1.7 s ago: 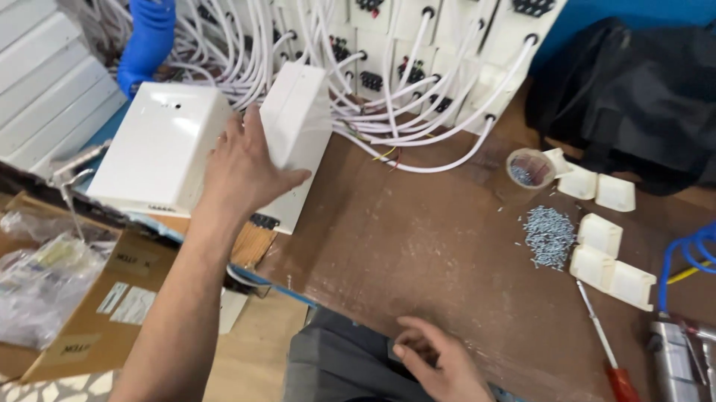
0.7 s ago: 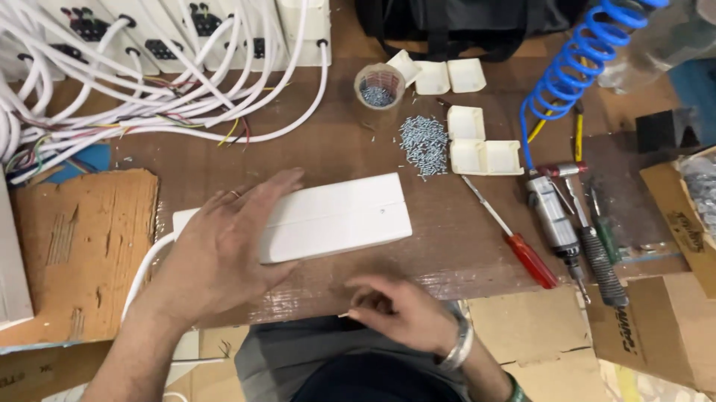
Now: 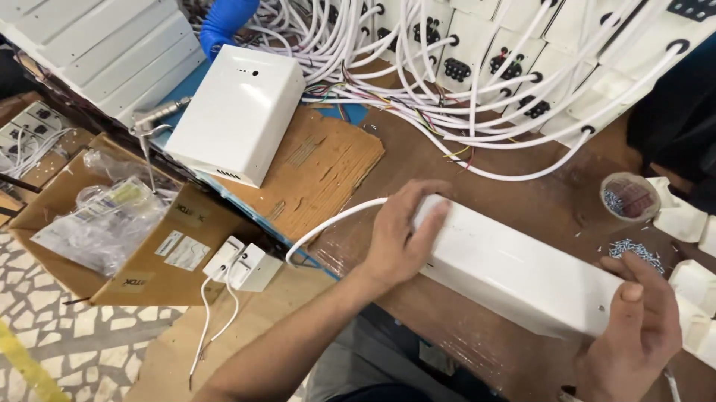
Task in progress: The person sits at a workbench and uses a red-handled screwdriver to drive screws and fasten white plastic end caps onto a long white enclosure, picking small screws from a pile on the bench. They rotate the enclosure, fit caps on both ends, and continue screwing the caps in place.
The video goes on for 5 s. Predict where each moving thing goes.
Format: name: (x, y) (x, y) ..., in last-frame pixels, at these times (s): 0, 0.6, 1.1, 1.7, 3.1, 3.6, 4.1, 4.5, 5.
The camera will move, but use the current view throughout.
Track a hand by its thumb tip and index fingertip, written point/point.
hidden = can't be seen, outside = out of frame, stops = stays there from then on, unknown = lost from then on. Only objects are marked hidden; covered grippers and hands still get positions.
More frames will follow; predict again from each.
white box enclosure with cable: (515, 271) (507, 260) (501, 268) (448, 330) (462, 279) (517, 289) (490, 265) (484, 272) (464, 327)
left hand: (453, 216)/(445, 186) (422, 192)/(438, 191) (415, 198)/(432, 198) (355, 286)/(374, 305) (408, 302)/(418, 214) (470, 336)/(462, 222) (485, 310)/(560, 227) (527, 341)/(590, 271) (474, 386)/(507, 362)
right hand: (630, 281)/(622, 261) (634, 296)/(599, 272) (626, 300)/(600, 279) (543, 395)/(501, 371) (494, 357)/(518, 331) (516, 348)/(641, 274) (513, 348)/(598, 313) (529, 353)/(575, 310) (550, 323)/(521, 313)

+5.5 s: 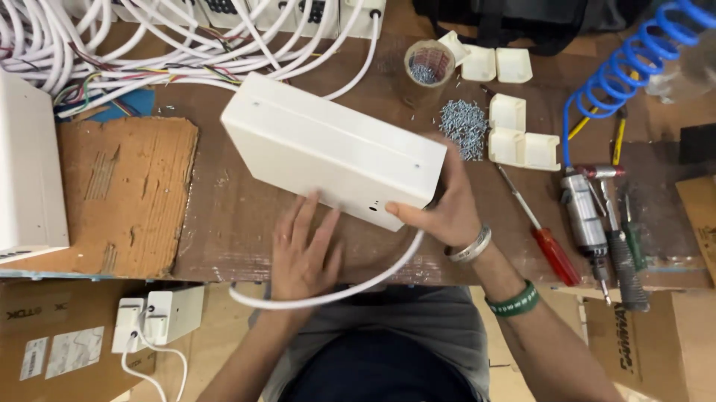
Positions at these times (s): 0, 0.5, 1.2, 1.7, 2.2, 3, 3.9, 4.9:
white box enclosure with cable: (332, 151) (320, 159) (318, 155) (320, 157) (318, 155) (313, 162) (338, 153) (343, 156)
white plastic end cap: (507, 146) (507, 146) (507, 146) (507, 146) (507, 146) (486, 155) (426, 189) (491, 233)
left hand: (345, 252)/(348, 222) (394, 364)/(420, 314) (397, 222)/(402, 133) (400, 223)/(400, 131) (395, 218)/(397, 135) (394, 221)/(380, 136) (422, 230)/(442, 155) (487, 263)/(485, 209)
right hand: (388, 214)/(421, 138) (388, 220)/(405, 138) (378, 216)/(404, 158) (377, 215)/(404, 158) (376, 215)/(402, 165) (474, 172)/(486, 161) (449, 221)/(433, 204) (483, 265)/(502, 218)

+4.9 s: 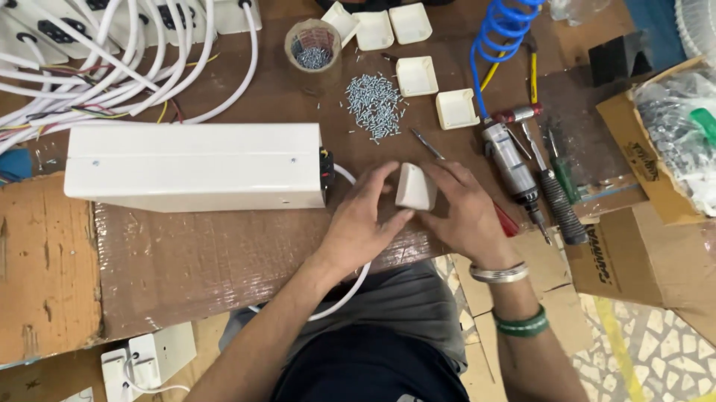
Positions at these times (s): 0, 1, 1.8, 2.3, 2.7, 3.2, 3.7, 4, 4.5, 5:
white plastic end cap: (415, 186) (393, 181) (401, 190) (401, 190) (401, 190) (398, 191) (410, 191) (354, 155) (345, 169) (342, 169)
red-handled screwdriver: (463, 182) (463, 182) (452, 217) (450, 218) (448, 221) (465, 221) (477, 212) (466, 212) (458, 192) (453, 178)
small silver screw: hidden hidden (378, 145) (381, 148) (381, 148) (405, 133) (433, 128) (411, 125) (349, 153) (345, 158)
left hand: (414, 218)/(400, 164) (384, 187)/(388, 170) (373, 146)/(378, 143) (374, 148)/(380, 147) (375, 149)/(384, 145) (390, 176)/(393, 138) (384, 214)/(416, 148) (334, 192)/(368, 99) (326, 199)/(358, 98) (328, 198)/(363, 102)
right hand: (419, 220)/(423, 167) (395, 182)/(387, 187) (458, 233)/(462, 214) (454, 235)/(455, 216) (454, 246)/(459, 222) (485, 235)/(469, 226) (494, 230)/(479, 220) (483, 232)/(470, 219) (475, 218)/(470, 190) (474, 200)/(464, 173)

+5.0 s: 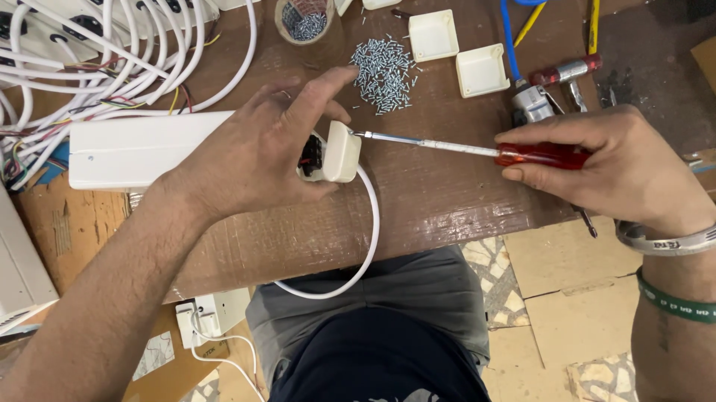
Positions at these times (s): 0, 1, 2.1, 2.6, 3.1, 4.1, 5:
white box enclosure with cable: (188, 151) (190, 155) (195, 161) (198, 160) (196, 165) (203, 163) (205, 163)
white plastic end cap: (341, 152) (319, 155) (304, 175) (304, 180) (300, 182) (311, 178) (312, 182)
red-handled screwdriver: (483, 152) (440, 131) (439, 175) (440, 173) (438, 166) (450, 167) (460, 171)
left hand: (335, 183)/(352, 70) (319, 187)/(322, 58) (299, 204)/(292, 144) (299, 207)/(290, 148) (302, 207)/(289, 148) (314, 211)/(299, 129) (313, 212)/(306, 140)
right hand: (518, 175)/(506, 141) (467, 154)/(457, 118) (467, 185)/(469, 165) (467, 190)/(464, 171) (457, 191)/(470, 163) (467, 187)/(484, 157) (484, 180)/(491, 179)

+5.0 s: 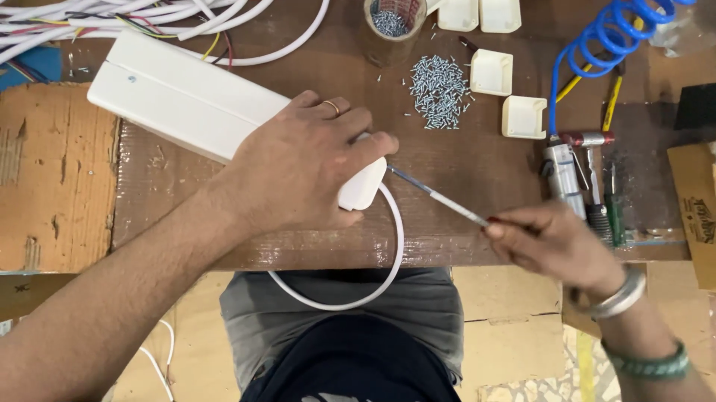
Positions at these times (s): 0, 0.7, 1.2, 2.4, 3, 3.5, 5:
red-handled screwdriver: (475, 218) (479, 213) (483, 207) (486, 200) (485, 203) (478, 206) (491, 197)
right hand: (494, 233)/(496, 233) (508, 224)/(504, 230) (499, 228)/(504, 206) (492, 227)/(506, 201) (488, 238)/(497, 207) (496, 216)/(492, 215) (501, 223)/(512, 196)

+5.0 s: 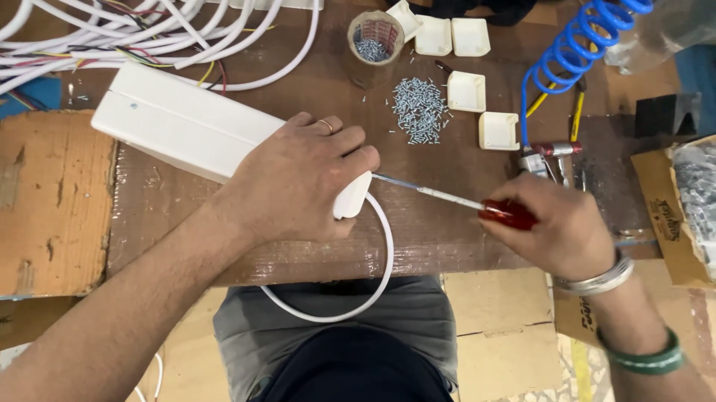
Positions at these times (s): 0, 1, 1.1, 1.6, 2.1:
red-handled screwdriver: (470, 204) (469, 208) (472, 214) (492, 202) (455, 130)
left hand: (345, 218)/(360, 165) (352, 214)/(365, 165) (353, 214)/(364, 164) (350, 216)/(373, 152) (362, 218)/(376, 148)
right hand: (480, 228)/(488, 202) (477, 225)/(490, 204) (481, 225)/(486, 215) (480, 222)/(496, 221) (447, 140)/(458, 136)

